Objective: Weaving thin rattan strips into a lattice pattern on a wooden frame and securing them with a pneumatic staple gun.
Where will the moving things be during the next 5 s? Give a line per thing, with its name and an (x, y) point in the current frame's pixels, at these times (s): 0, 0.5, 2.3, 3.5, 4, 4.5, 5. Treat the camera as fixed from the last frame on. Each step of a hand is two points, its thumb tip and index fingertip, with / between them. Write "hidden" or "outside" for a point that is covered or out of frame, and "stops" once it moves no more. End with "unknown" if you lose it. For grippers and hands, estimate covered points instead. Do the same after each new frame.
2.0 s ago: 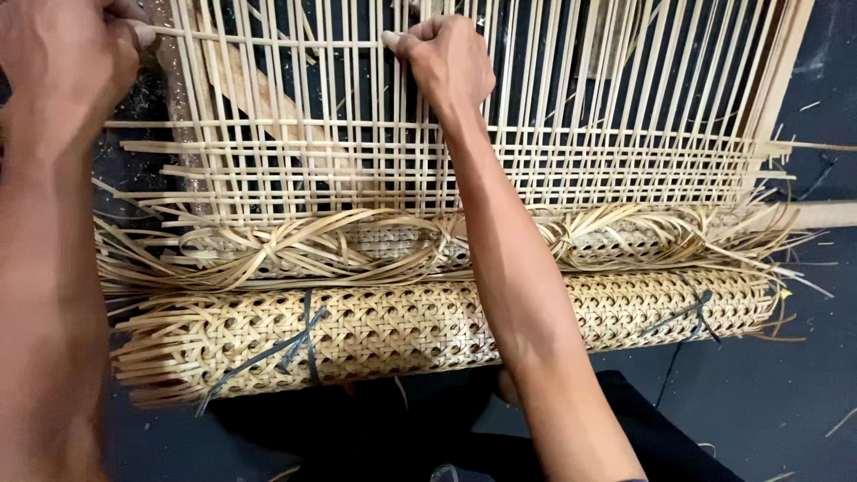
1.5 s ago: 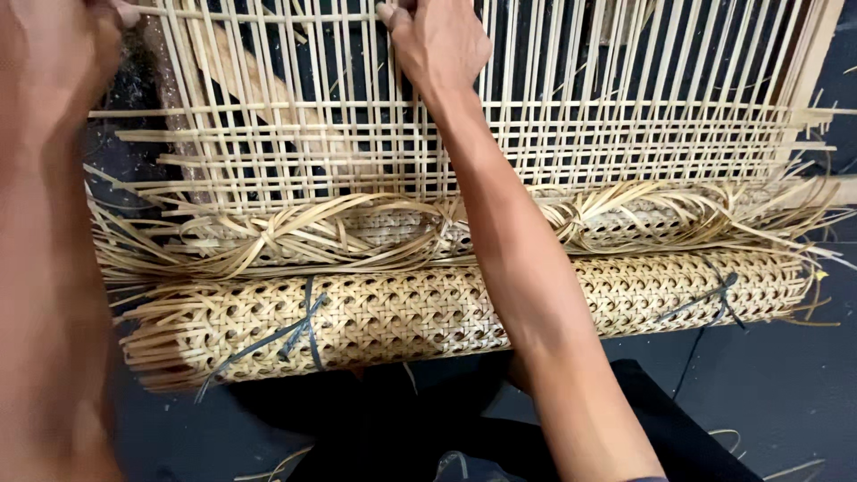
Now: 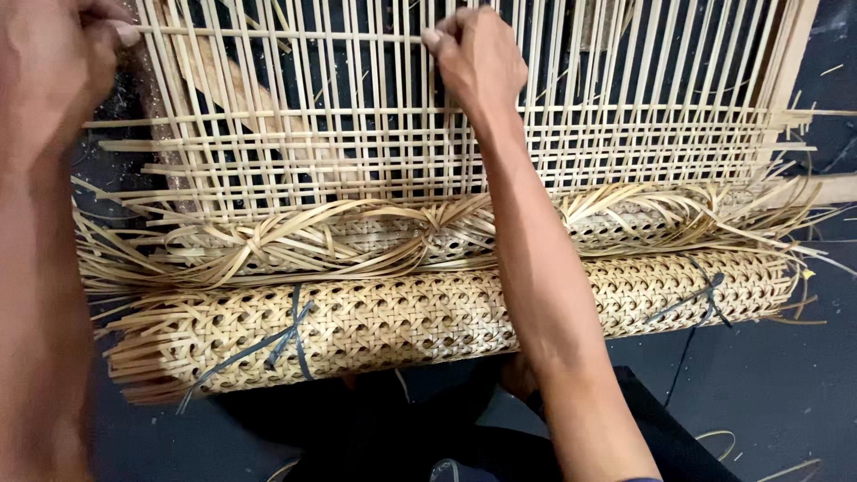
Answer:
thin rattan weft strip: (279, 35) (263, 42) (298, 39) (330, 29) (336, 29) (351, 28) (374, 31)
left hand: (129, 22)/(127, 22) (81, 32)/(68, 26) (106, 37)/(99, 46) (138, 45)/(134, 43) (128, 40)/(124, 47) (152, 39)/(144, 42) (136, 40)/(154, 51)
right hand: (429, 34)/(438, 43) (442, 27)/(468, 33) (488, 13)/(500, 7) (540, 30)/(548, 34) (557, 2)/(559, 4) outside/(586, 34) (586, 44)/(592, 58)

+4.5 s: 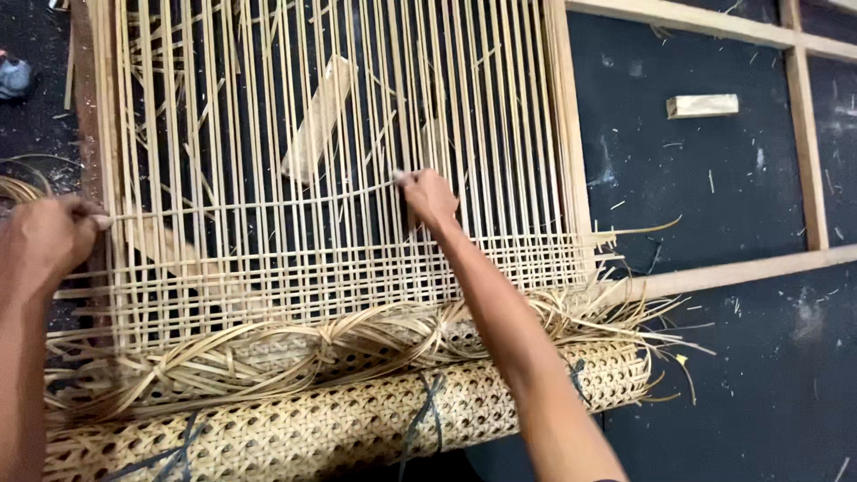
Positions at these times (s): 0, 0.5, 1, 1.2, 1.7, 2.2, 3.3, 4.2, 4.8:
thin rattan weft strip: (252, 205) (266, 205) (340, 228) (364, 227) (361, 226) (313, 227) (414, 224) (349, 220) (336, 221)
left hand: (105, 220)/(98, 222) (91, 221)/(104, 227) (82, 257)/(88, 256) (80, 255)/(66, 267) (63, 259)/(70, 247) (67, 205)/(70, 181) (461, 275)/(429, 273) (404, 220)/(400, 230) (381, 225)/(377, 237)
right hand: (393, 173)/(405, 199) (409, 204)/(417, 212) (571, 231)/(578, 237) (602, 247)/(606, 256) (601, 229)/(617, 238) (429, 249)/(423, 226) (457, 215)/(461, 208) (426, 204)/(424, 204) (440, 209)/(439, 213)

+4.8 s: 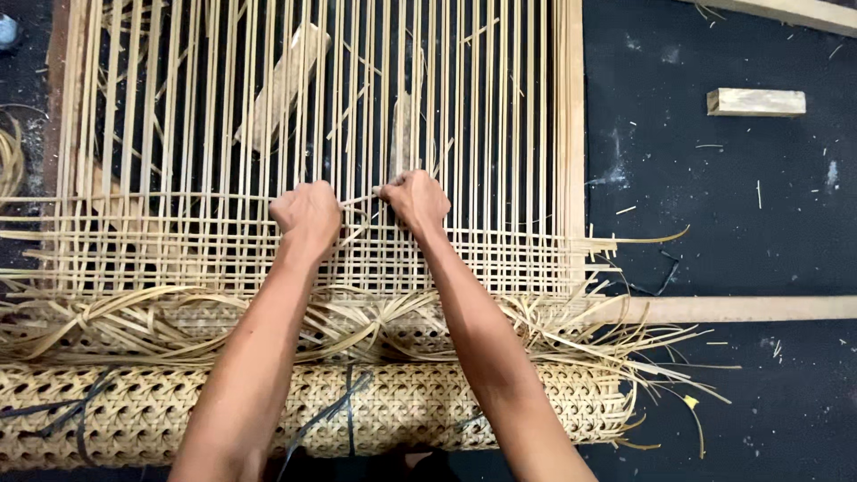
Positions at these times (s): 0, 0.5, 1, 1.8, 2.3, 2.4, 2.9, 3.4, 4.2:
left hand: (325, 208)/(324, 221) (333, 204)/(332, 210) (332, 201)/(332, 211) (329, 201)/(329, 214) (346, 198)/(344, 211) (343, 198)/(340, 213) (342, 197)/(341, 210) (343, 200)/(337, 216) (354, 202)/(355, 211)
right hand: (385, 196)/(387, 201) (383, 197)/(385, 201) (397, 196)/(392, 194) (387, 209)/(388, 207) (408, 205)/(407, 205) (405, 204)/(407, 203) (411, 198)/(410, 195) (428, 200)/(430, 199) (447, 196)/(446, 194)

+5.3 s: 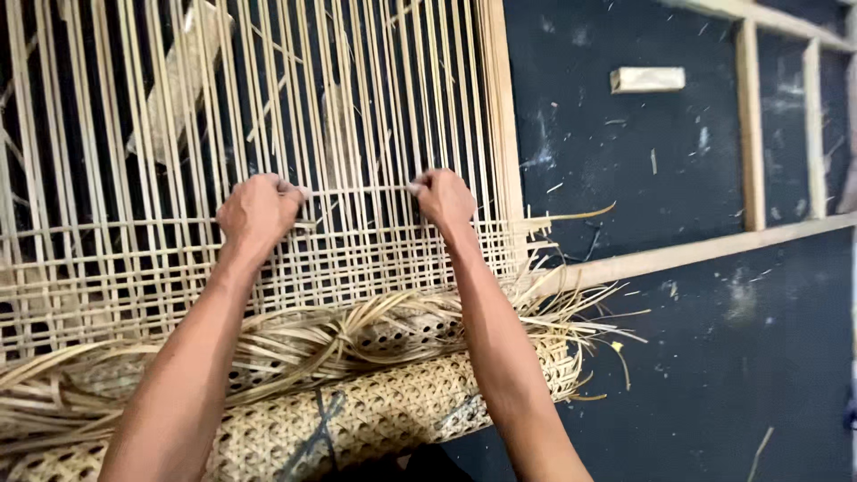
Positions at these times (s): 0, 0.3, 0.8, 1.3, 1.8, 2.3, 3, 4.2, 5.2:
thin rattan weft strip: (209, 220) (219, 220) (309, 217) (276, 216) (286, 212) (346, 208) (342, 207) (317, 213) (326, 212)
left hand: (299, 201)/(297, 205) (324, 222)/(318, 219) (329, 231)/(320, 227) (454, 220)/(460, 202) (446, 206)/(447, 215) (449, 203)/(452, 206) (458, 201)/(447, 203) (419, 211)/(416, 220) (425, 205)/(422, 214)
right hand: (409, 193)/(410, 192) (423, 204)/(427, 206) (543, 206)/(531, 207) (524, 206)/(519, 207) (528, 204)/(522, 202) (527, 200)/(523, 202) (480, 184)/(480, 177) (447, 187)/(440, 187) (460, 185)/(468, 185)

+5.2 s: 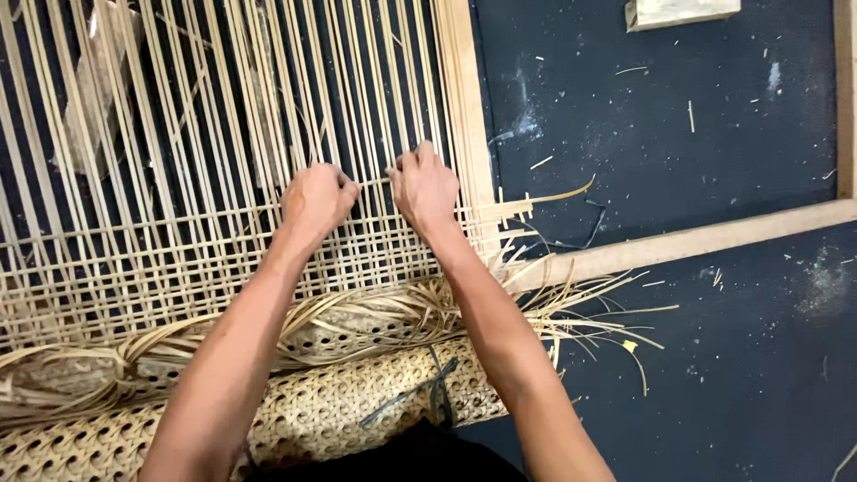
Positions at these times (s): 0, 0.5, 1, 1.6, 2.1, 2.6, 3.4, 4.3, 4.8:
thin rattan weft strip: (228, 213) (233, 213) (233, 214) (230, 213) (234, 213) (244, 209) (276, 207) (311, 205) (311, 202)
left hand: (353, 196)/(353, 205) (360, 198)/(358, 201) (344, 199)/(347, 203) (342, 195)/(342, 201) (350, 192)/(349, 200) (366, 188)/(361, 191) (371, 219)/(373, 195) (471, 192)/(469, 193) (466, 196)/(464, 191)
right hand: (390, 170)/(405, 169) (423, 179)/(415, 178) (413, 175)/(409, 170) (404, 156)/(405, 151) (419, 166)/(421, 161) (438, 160)/(442, 154) (519, 189)/(527, 195) (472, 177)/(474, 172) (468, 183)/(477, 170)

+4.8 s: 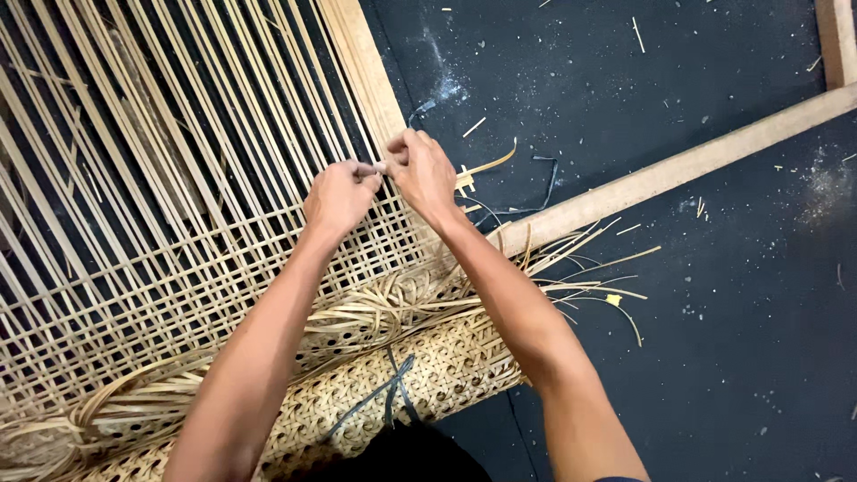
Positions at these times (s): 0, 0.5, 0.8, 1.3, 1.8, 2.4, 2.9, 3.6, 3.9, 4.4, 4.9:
thin rattan weft strip: (208, 232) (208, 233) (207, 235) (219, 229) (217, 231) (219, 231) (230, 225) stops
left hand: (376, 189)/(378, 182) (376, 179)/(381, 176) (373, 179)/(383, 171) (377, 195)/(377, 163) (397, 175)/(396, 168) (396, 170)/(404, 166) (401, 172)/(400, 179) (389, 218)/(401, 206) (385, 223)/(400, 206) (414, 233)/(399, 201) (407, 237)/(396, 204)
right hand: (381, 171)/(389, 155) (409, 173)/(391, 163) (396, 173)/(392, 162) (439, 162)/(440, 166) (401, 157)/(404, 153) (421, 156)/(412, 140) (434, 164)/(436, 171) (439, 191)/(427, 193) (440, 199)/(433, 191) (443, 225)/(429, 203) (458, 188)/(463, 173)

